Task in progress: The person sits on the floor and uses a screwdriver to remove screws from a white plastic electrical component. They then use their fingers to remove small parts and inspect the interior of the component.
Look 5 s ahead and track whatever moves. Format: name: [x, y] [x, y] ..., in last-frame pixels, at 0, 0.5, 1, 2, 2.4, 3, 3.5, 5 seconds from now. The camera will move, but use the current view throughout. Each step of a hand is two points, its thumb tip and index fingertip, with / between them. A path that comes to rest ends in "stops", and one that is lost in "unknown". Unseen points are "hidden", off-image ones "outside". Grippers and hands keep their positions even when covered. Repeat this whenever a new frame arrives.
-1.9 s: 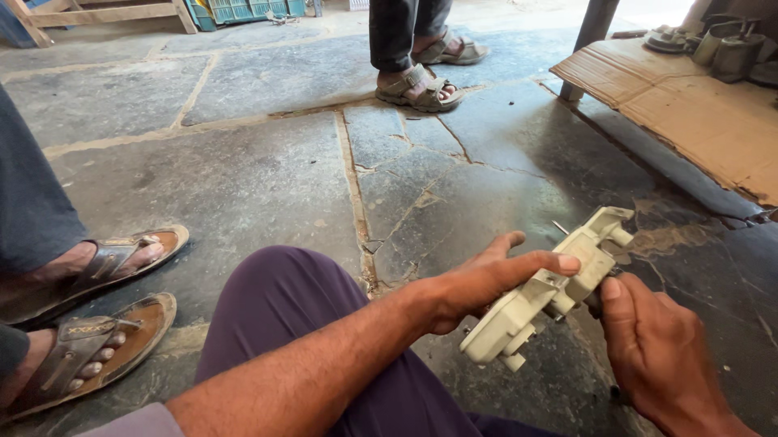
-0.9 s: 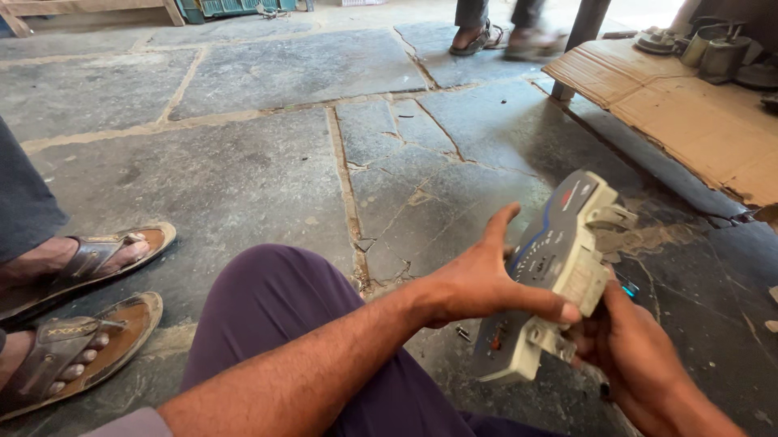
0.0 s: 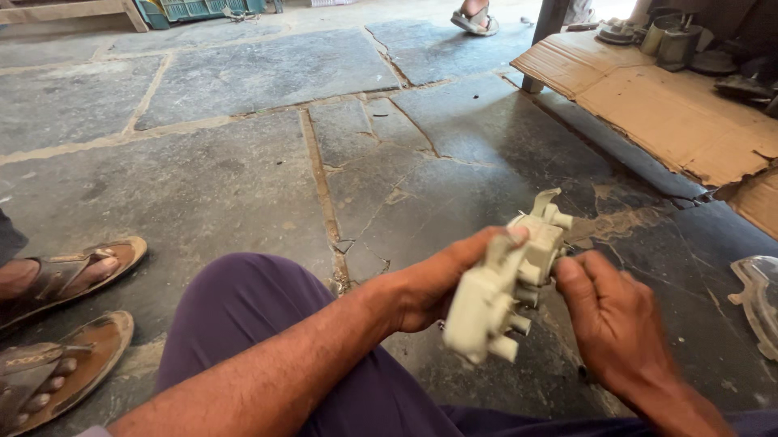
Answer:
white plastic speedometer cluster: [508, 279] [515, 280] [507, 283] [529, 274] [509, 271] [512, 279] [545, 274] [569, 259]
left hand: [513, 231]/[537, 266] [521, 249]/[473, 240] [517, 224]/[542, 280] [541, 281]/[478, 211] [520, 222]/[531, 258] [509, 215]/[549, 271] [542, 284]/[485, 213] [558, 337]/[498, 216]
right hand: [570, 262]/[563, 288] [578, 259]/[552, 288] [581, 258]/[566, 298] [579, 278]/[569, 312] [563, 273]/[561, 273] [567, 280]/[575, 278] [601, 259]/[557, 295] [616, 252]/[577, 284]

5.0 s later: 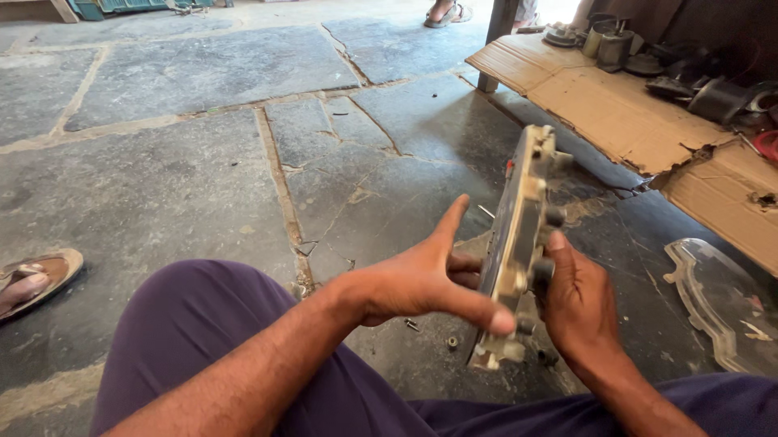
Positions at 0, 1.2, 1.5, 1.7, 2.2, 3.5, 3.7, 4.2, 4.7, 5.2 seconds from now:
white plastic speedometer cluster: [517, 246] [464, 299] [477, 288] [476, 286] [467, 273] [453, 263] [463, 256] [458, 259] [449, 263] [359, 163]
left hand: [505, 321]/[450, 208] [475, 243]/[417, 232] [482, 234]/[479, 261] [492, 233]/[497, 273] [489, 255]/[434, 223] [481, 217]/[490, 254] [483, 232]/[431, 210] [485, 243]/[427, 205] [476, 229]/[414, 215] [314, 124]/[389, 117]
right hand: [559, 237]/[527, 270] [503, 264]/[496, 298] [523, 257]/[498, 286] [521, 253]/[500, 286] [521, 244]/[493, 288] [531, 252]/[538, 242] [545, 239]/[501, 279] [517, 253]/[489, 286] [480, 282]/[495, 274] [464, 336]/[468, 303]

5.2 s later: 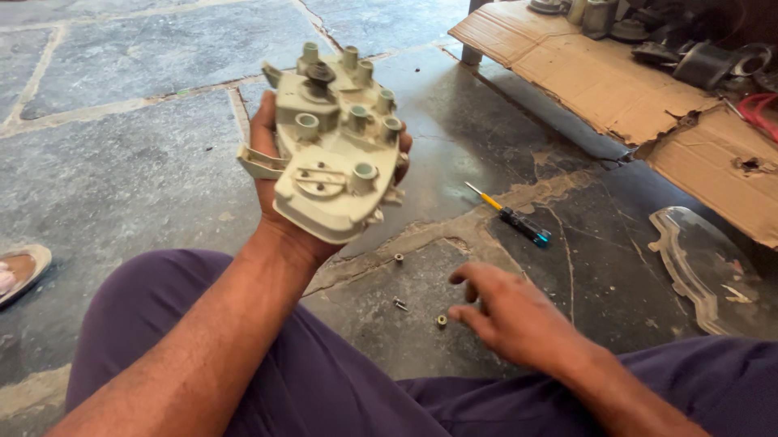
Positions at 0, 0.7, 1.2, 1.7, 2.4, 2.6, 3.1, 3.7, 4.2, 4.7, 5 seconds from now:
white plastic speedometer cluster: [334, 140] [290, 134] [408, 237] [394, 239] [415, 259] [421, 274] [413, 305] [411, 303] [409, 302] [417, 303] [417, 304]
small silver screw: [477, 272] [477, 272] [473, 274] [467, 277] hidden hidden hidden hidden [537, 296] hidden hidden
left hand: [281, 97]/[364, 88] [206, 103]/[302, 71] [431, 203]/[382, 207] [433, 213]/[344, 199] [438, 210]/[345, 196] [445, 245]/[416, 141] [446, 309]/[469, 244] [452, 298]/[459, 256] [453, 290]/[449, 265] [454, 294]/[445, 270] [456, 296]/[453, 264]
right hand: [452, 314]/[456, 281] [501, 321]/[519, 292] [462, 318]/[442, 298] [473, 265]/[454, 262] [453, 253]/[449, 263] [455, 263]/[454, 273] [456, 285]/[465, 294] [491, 272]/[478, 261] [497, 239]/[495, 240] [480, 252]/[487, 247] [476, 258]/[476, 252]

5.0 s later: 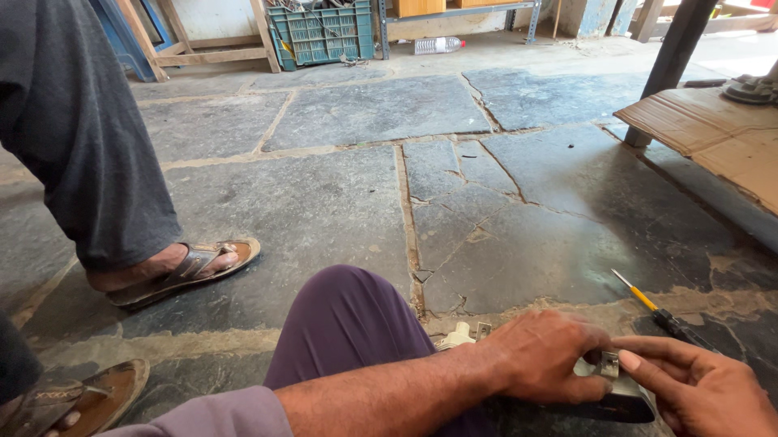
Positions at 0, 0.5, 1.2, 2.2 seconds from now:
white plastic speedometer cluster: [550, 384] [551, 380] [555, 381] [537, 361]
left hand: [604, 389]/[603, 355] [600, 383]/[604, 345] [603, 384]/[605, 345] [579, 319]/[566, 309]
right hand: [628, 358]/[628, 352] [622, 362]/[628, 364] [625, 361]/[620, 354] [662, 361]/[640, 341]

